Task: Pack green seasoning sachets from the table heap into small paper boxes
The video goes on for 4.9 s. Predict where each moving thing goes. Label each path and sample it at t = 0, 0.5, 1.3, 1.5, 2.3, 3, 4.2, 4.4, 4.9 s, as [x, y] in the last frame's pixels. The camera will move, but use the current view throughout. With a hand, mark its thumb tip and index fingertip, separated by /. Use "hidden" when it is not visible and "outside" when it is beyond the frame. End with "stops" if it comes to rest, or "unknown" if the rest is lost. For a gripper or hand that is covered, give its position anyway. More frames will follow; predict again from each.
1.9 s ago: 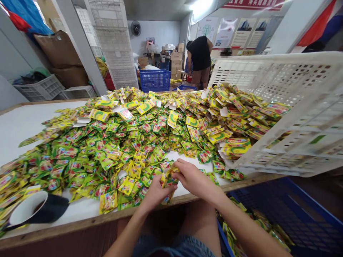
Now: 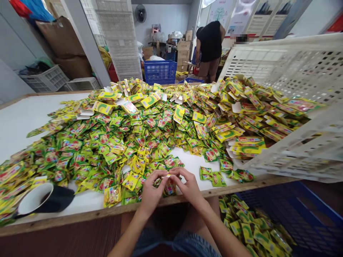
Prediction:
small yellow paper box: [179, 114] [179, 114] [179, 114] [179, 114] [154, 185] [154, 183] [162, 184] [161, 182] [170, 193]
bunch of yellow-green sachets: hidden hidden hidden hidden hidden [183, 177] [188, 176] [190, 177] [174, 175]
left hand: [167, 177]/[169, 176] [166, 177]/[168, 175] [166, 182]/[167, 177] [167, 185]/[169, 179] [162, 185]/[161, 178] [161, 181]/[160, 173] [168, 182]/[169, 175] [169, 178]/[169, 174] [182, 187]/[178, 186]
right hand: [173, 175]/[170, 175] [173, 176]/[170, 174] [226, 172]/[223, 171] [191, 149]/[187, 142] [155, 158]/[155, 163] [184, 171]/[185, 174] [187, 177]/[188, 172] [188, 179]/[190, 175] [172, 168]/[179, 173]

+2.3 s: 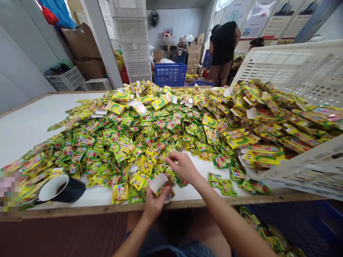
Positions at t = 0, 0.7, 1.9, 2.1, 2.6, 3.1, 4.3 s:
small yellow paper box: [160, 187] [161, 185] [170, 187] [169, 185] [177, 198] [178, 199] [180, 183]
bunch of yellow-green sachets: hidden [191, 182] [196, 181] [197, 183] [183, 178] [183, 180] hidden
left hand: [169, 187]/[168, 180] [169, 184]/[168, 176] [176, 185]/[176, 178] [176, 182]/[176, 177] [191, 192]/[186, 190] [190, 197]/[185, 190] [186, 185]/[183, 176]
right hand: [163, 159]/[163, 165] [192, 175]/[192, 178] [194, 182]/[196, 177] [196, 184]/[197, 180] [181, 172]/[188, 177] [183, 179]/[180, 171] [181, 182]/[181, 182]

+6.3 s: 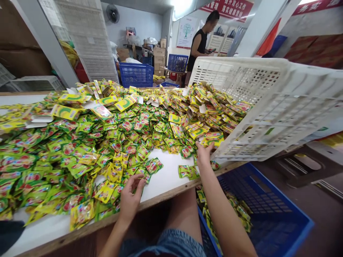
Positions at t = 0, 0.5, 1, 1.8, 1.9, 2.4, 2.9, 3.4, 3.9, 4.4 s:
small yellow paper box: hidden [158, 167] [141, 186] [140, 184] [140, 184] [140, 184] [157, 190] [152, 188] [150, 184] [148, 188]
bunch of yellow-green sachets: hidden hidden hidden hidden hidden [176, 161] [175, 172] [168, 173] [168, 167] [148, 177]
left hand: [144, 182]/[143, 177] [150, 186]/[143, 169] [149, 188]/[149, 178] [148, 186]/[148, 181] [148, 185]/[148, 181] [148, 186]/[147, 182] [164, 183]/[164, 182] [160, 181]/[159, 177] [159, 182]/[157, 175] [159, 183]/[157, 175]

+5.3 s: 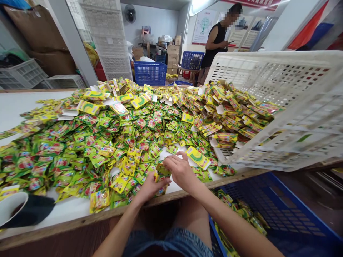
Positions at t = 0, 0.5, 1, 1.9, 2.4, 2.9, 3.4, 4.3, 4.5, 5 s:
small yellow paper box: [198, 158] [198, 158] [198, 158] [198, 158] [198, 158] [198, 158] [198, 158] [150, 182] [147, 182] [151, 173]
left hand: [170, 179]/[167, 178] [167, 179]/[164, 175] [164, 179]/[162, 172] [155, 176]/[157, 174] [155, 177]/[156, 175] [155, 180]/[157, 178] [153, 181]/[154, 176] [153, 187]/[157, 174] [156, 187]/[156, 178] [161, 177]/[159, 175]
right hand: [168, 166]/[164, 169] [159, 169]/[157, 167] [159, 170]/[161, 166] [160, 173]/[158, 174] [160, 176]/[158, 174] [161, 176]/[158, 177] [228, 177]/[224, 175] [174, 175]/[171, 165] [177, 167]/[170, 158] [179, 170]/[182, 169]

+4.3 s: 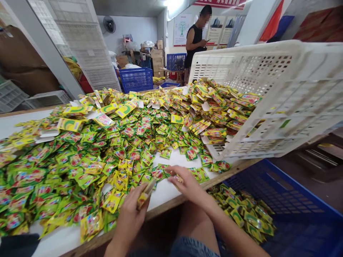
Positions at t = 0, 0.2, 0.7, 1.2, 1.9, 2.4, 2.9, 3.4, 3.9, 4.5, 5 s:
small yellow paper box: [145, 194] [143, 194] [146, 183] [151, 186] [153, 190] [155, 189] [154, 192] [153, 187] [156, 188] [157, 189] [161, 192]
bunch of yellow-green sachets: hidden hidden [176, 178] [175, 185] [156, 172] [153, 177] [152, 182] hidden hidden hidden hidden
left hand: [148, 200]/[151, 185] [150, 200]/[150, 190] [154, 188]/[153, 185] [158, 189]/[158, 185] [160, 191]/[160, 189] [160, 192]/[160, 191] [160, 194]/[160, 194] [157, 190]/[151, 179] [152, 188]/[149, 180] [153, 185]/[153, 184] [153, 193]/[152, 185]
right hand: [168, 183]/[163, 173] [172, 172]/[163, 164] [174, 176]/[177, 174] [176, 189]/[172, 180] [157, 174]/[155, 170] [157, 177]/[158, 176] [153, 183]/[153, 181] [158, 185]/[159, 178] [158, 179]/[155, 175] [157, 182]/[155, 182] [170, 183]/[165, 184]

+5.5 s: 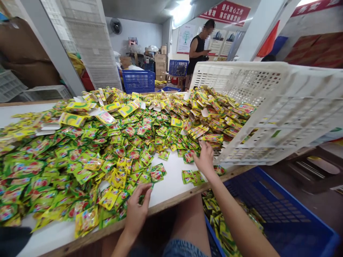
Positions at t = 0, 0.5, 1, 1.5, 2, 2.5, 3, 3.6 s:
small yellow paper box: hidden [180, 134] [154, 176] [156, 174] [122, 182] [90, 197] [116, 177] [115, 190]
pair of yellow paper boxes: hidden [183, 133] [165, 172] [167, 169] [171, 162] [174, 165] stops
bunch of yellow-green sachets: hidden hidden hidden hidden hidden [136, 155] [142, 167] [135, 182]
left hand: [151, 191]/[152, 186] [150, 190]/[151, 185] [158, 182]/[152, 167] [164, 175]/[163, 168] [134, 185]/[134, 179] [105, 197]/[106, 189] [122, 184]/[121, 185] [119, 196]/[123, 188]
right hand: [194, 153]/[199, 143] [189, 138]/[184, 131] [170, 174]/[155, 171] [170, 173]/[169, 160] [169, 165]/[173, 152] [135, 155]/[137, 154] [143, 167]/[146, 167] [141, 176]/[141, 176]

